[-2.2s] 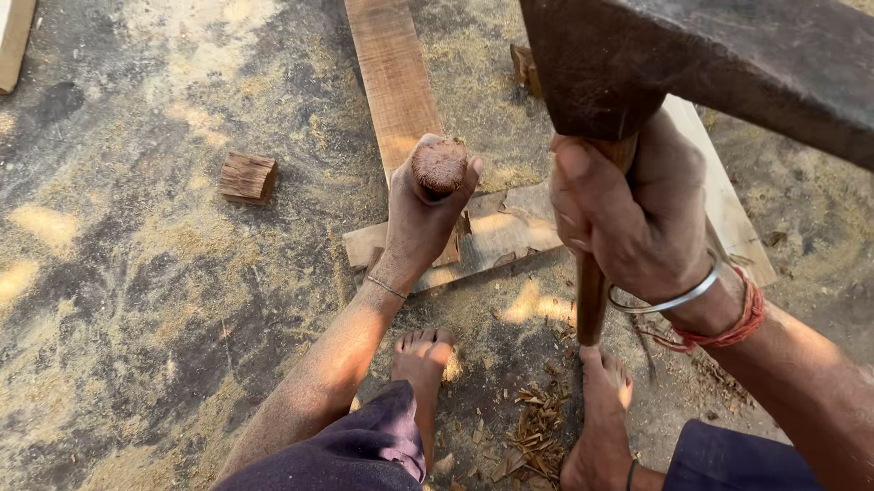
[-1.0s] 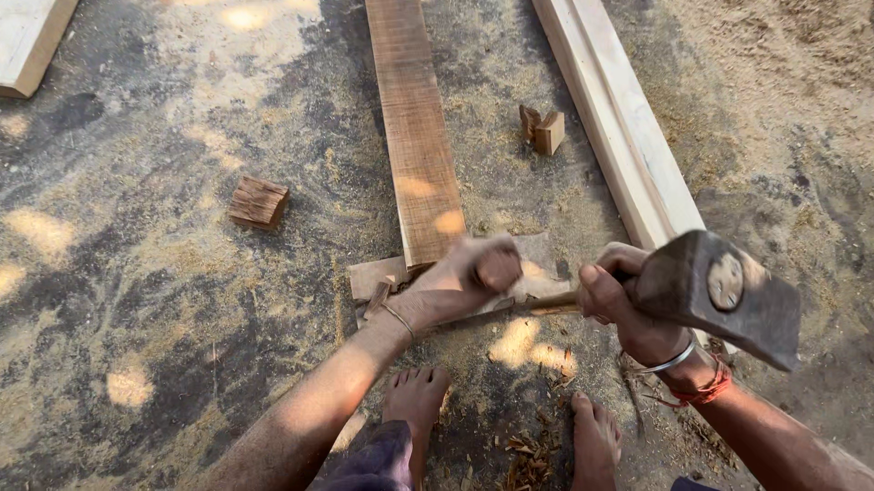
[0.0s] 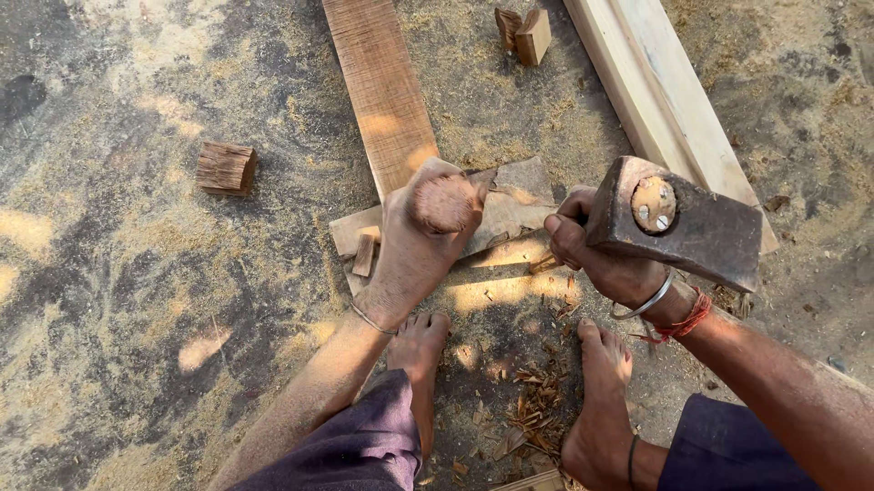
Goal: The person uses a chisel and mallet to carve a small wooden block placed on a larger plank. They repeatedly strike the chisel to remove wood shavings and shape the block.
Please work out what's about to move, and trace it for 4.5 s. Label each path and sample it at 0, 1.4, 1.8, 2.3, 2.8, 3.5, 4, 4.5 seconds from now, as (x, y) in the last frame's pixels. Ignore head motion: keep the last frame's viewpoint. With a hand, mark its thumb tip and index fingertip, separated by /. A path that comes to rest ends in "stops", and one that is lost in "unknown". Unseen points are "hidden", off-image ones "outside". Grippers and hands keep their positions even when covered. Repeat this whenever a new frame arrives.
wooden-handled chisel: (445, 205) (351, 160) (344, 125) (448, 111) (456, 100) (457, 98) (430, 116) (410, 137)
iron adze hammer with wooden handle: (662, 225) (658, 220) (681, 223) (673, 194) (660, 187) (658, 190) (593, 72) outside
left hand: (485, 201)/(463, 179) (377, 149)/(364, 135) (379, 93)/(336, 74) (485, 128)/(471, 107) (489, 125)/(473, 92) (485, 127)/(473, 94) (467, 131)/(453, 119) (449, 145)/(435, 161)
right hand: (550, 221)/(564, 242) (546, 243)/(549, 240) (572, 220)/(579, 235) (595, 190)/(605, 212) (591, 180)/(604, 200) (583, 188)/(597, 208) (544, 156)/(569, 187) (462, 76)/(485, 91)

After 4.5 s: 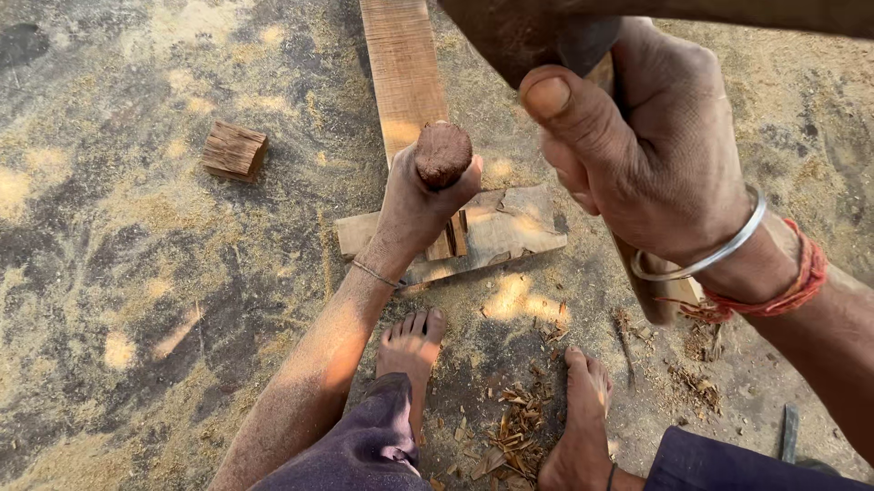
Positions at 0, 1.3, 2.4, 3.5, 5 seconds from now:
wooden-handled chisel: (442, 155) (418, 170) (515, 314) (473, 163) (445, 202)
iron adze hammer with wooden handle: (580, 41) (535, 46) (698, 185) (705, 214) (657, 110)
left hand: (480, 168)/(462, 182) (456, 175)/(443, 182) (519, 308)/(527, 307) (513, 181)/(497, 175) (483, 214)/(470, 220)
right hand: (537, 107)/(541, 124) (502, 128)/(527, 158) (581, 200)/(589, 200) (622, 199)/(628, 219) (541, 192)/(570, 206)

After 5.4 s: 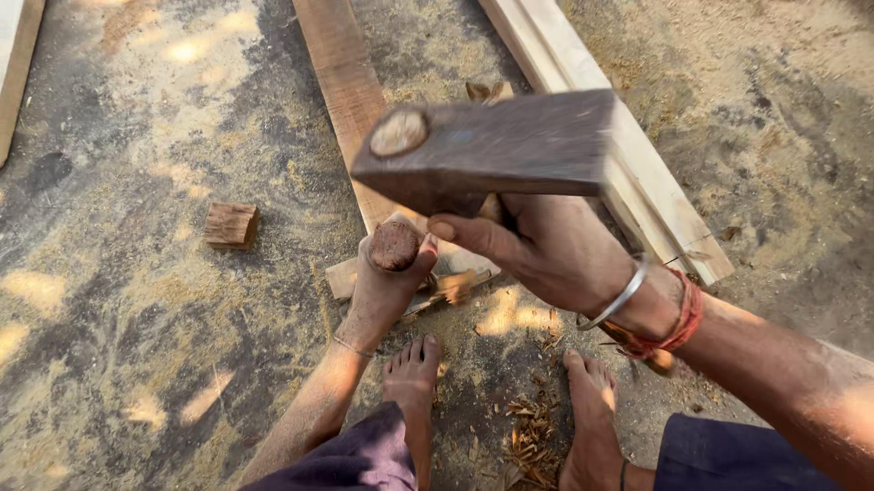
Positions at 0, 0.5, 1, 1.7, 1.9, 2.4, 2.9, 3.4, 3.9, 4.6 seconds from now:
wooden-handled chisel: (395, 247) (355, 251) (396, 210) (396, 230) (388, 221) (370, 248) (358, 231) (365, 225) (378, 223) (365, 238)
iron adze hammer with wooden handle: (485, 157) (496, 199) (529, 183) (456, 194) (494, 154) (419, 213) (506, 191) (500, 208) (512, 203) (416, 191)
left hand: (430, 251)/(425, 253) (397, 243)/(402, 246) (438, 209)/(422, 218) (445, 224)/(441, 207) (433, 231)/(420, 218) (416, 245)/(417, 234) (407, 219)/(395, 228) (411, 225)/(398, 215) (423, 229)/(420, 210) (412, 229)/(414, 222)
right hand: (451, 235)/(448, 213) (469, 252)/(464, 213) (490, 237)/(494, 232) (439, 238)/(428, 214) (444, 233)/(437, 214) (404, 243)/(415, 213) (477, 253)/(478, 218) (470, 268)/(468, 241) (478, 272)/(475, 237) (412, 240)/(415, 224)

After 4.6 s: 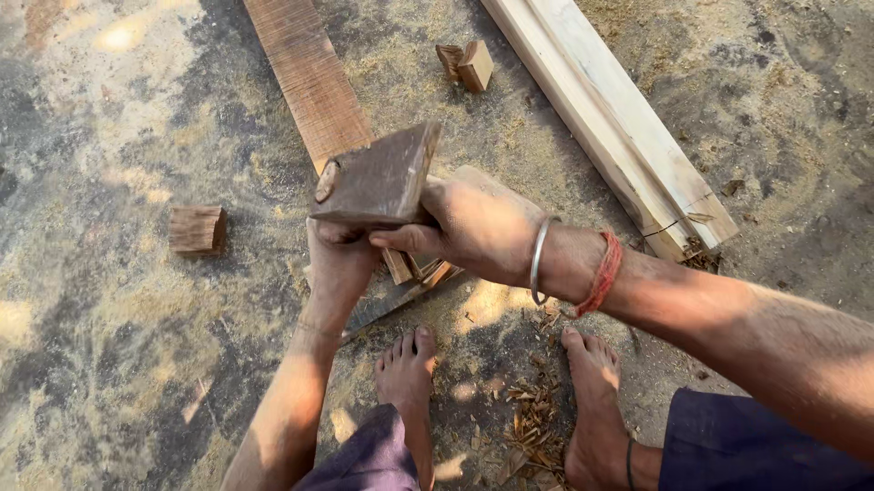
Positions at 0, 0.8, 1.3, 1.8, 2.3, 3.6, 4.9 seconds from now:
wooden-handled chisel: (337, 232) (352, 234) (332, 235) (336, 249) hidden (291, 225) hidden
iron adze hammer with wooden handle: (378, 181) (376, 187) (488, 147) (431, 169) (372, 205) (461, 182) (358, 164)
left hand: (387, 218)/(388, 209) (400, 225)/(395, 211) (386, 224)/(371, 228) (387, 236)/(387, 226) (377, 232)/(373, 221) (340, 208)/(330, 212) (380, 233)/(375, 222)
right hand: (379, 239)/(383, 217) (380, 242)/(410, 216) (448, 214)/(451, 173) (388, 249)/(363, 226) (387, 250)/(407, 216) (444, 255)/(430, 220) (368, 252)/(383, 233)

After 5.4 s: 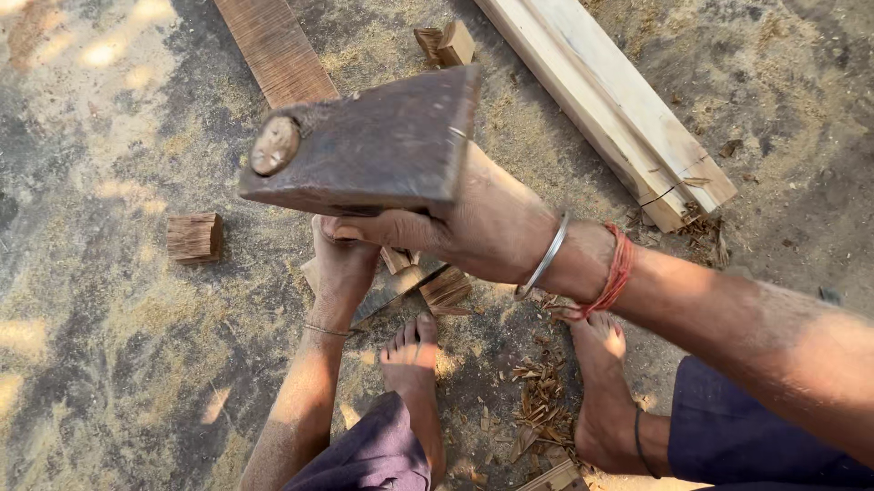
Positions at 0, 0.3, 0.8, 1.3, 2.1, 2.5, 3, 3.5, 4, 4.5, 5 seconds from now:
wooden-handled chisel: hidden (401, 264) (346, 243) hidden hidden (342, 260) (353, 263) (316, 246) (330, 255) hidden hidden
iron adze hammer with wooden handle: (366, 150) (396, 164) (439, 153) (369, 196) (362, 216) (367, 210) (389, 206) (436, 181) (363, 196) (365, 178) (367, 219)
left hand: (385, 228)/(377, 211) (429, 252)/(426, 248) (404, 237)/(398, 242) (373, 270)/(375, 285) (382, 255)/(377, 241) (383, 257)/(382, 251) (398, 260)/(394, 246) (374, 235)/(365, 217) (369, 236)/(363, 224) (373, 242)/(362, 229) (382, 246)/(376, 233)
right hand: (347, 229)/(340, 199) (398, 233)/(434, 229) (421, 248)/(407, 199) (386, 290)/(391, 245) (391, 291)/(411, 263) (396, 284)/(422, 263) (397, 277)/(399, 242) (432, 266)/(397, 249) (386, 262)/(423, 243) (386, 278)/(397, 233) (404, 264)/(419, 245)

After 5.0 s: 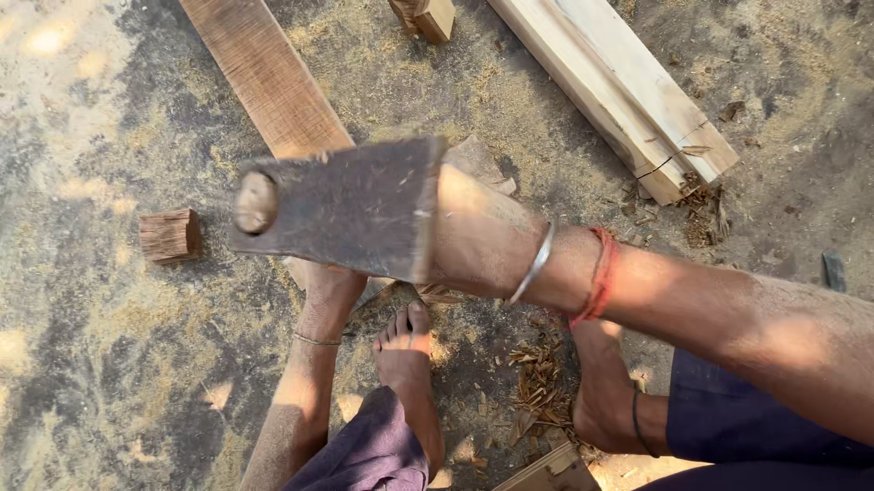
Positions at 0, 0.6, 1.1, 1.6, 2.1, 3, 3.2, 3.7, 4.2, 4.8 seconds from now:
wooden-handled chisel: hidden (318, 226) (319, 228) (320, 231) (321, 233) (341, 252) (298, 246) (313, 243) (326, 240) hidden
iron adze hammer with wooden handle: (341, 209) (397, 138) (350, 203) (397, 208) (405, 164) (372, 192) (396, 182) (346, 188) (348, 180) (355, 174)
left hand: (367, 231)/(360, 218) (367, 217)/(360, 207) (371, 244)/(367, 230) (379, 243)/(372, 233) (370, 225)/(361, 211) (377, 240)/(376, 233) (356, 235)/(346, 222) (378, 221)/(363, 201) (369, 211)/(359, 190) (370, 234)/(365, 230)
right hand: (384, 255)/(400, 234) (392, 237)/(366, 201) (397, 261)/(423, 233) (388, 264)/(370, 244) (406, 250)/(376, 219) (402, 263)/(407, 240) (401, 252)/(347, 257) (379, 238)/(417, 211) (369, 236)/(401, 210) (365, 232)/(370, 230)

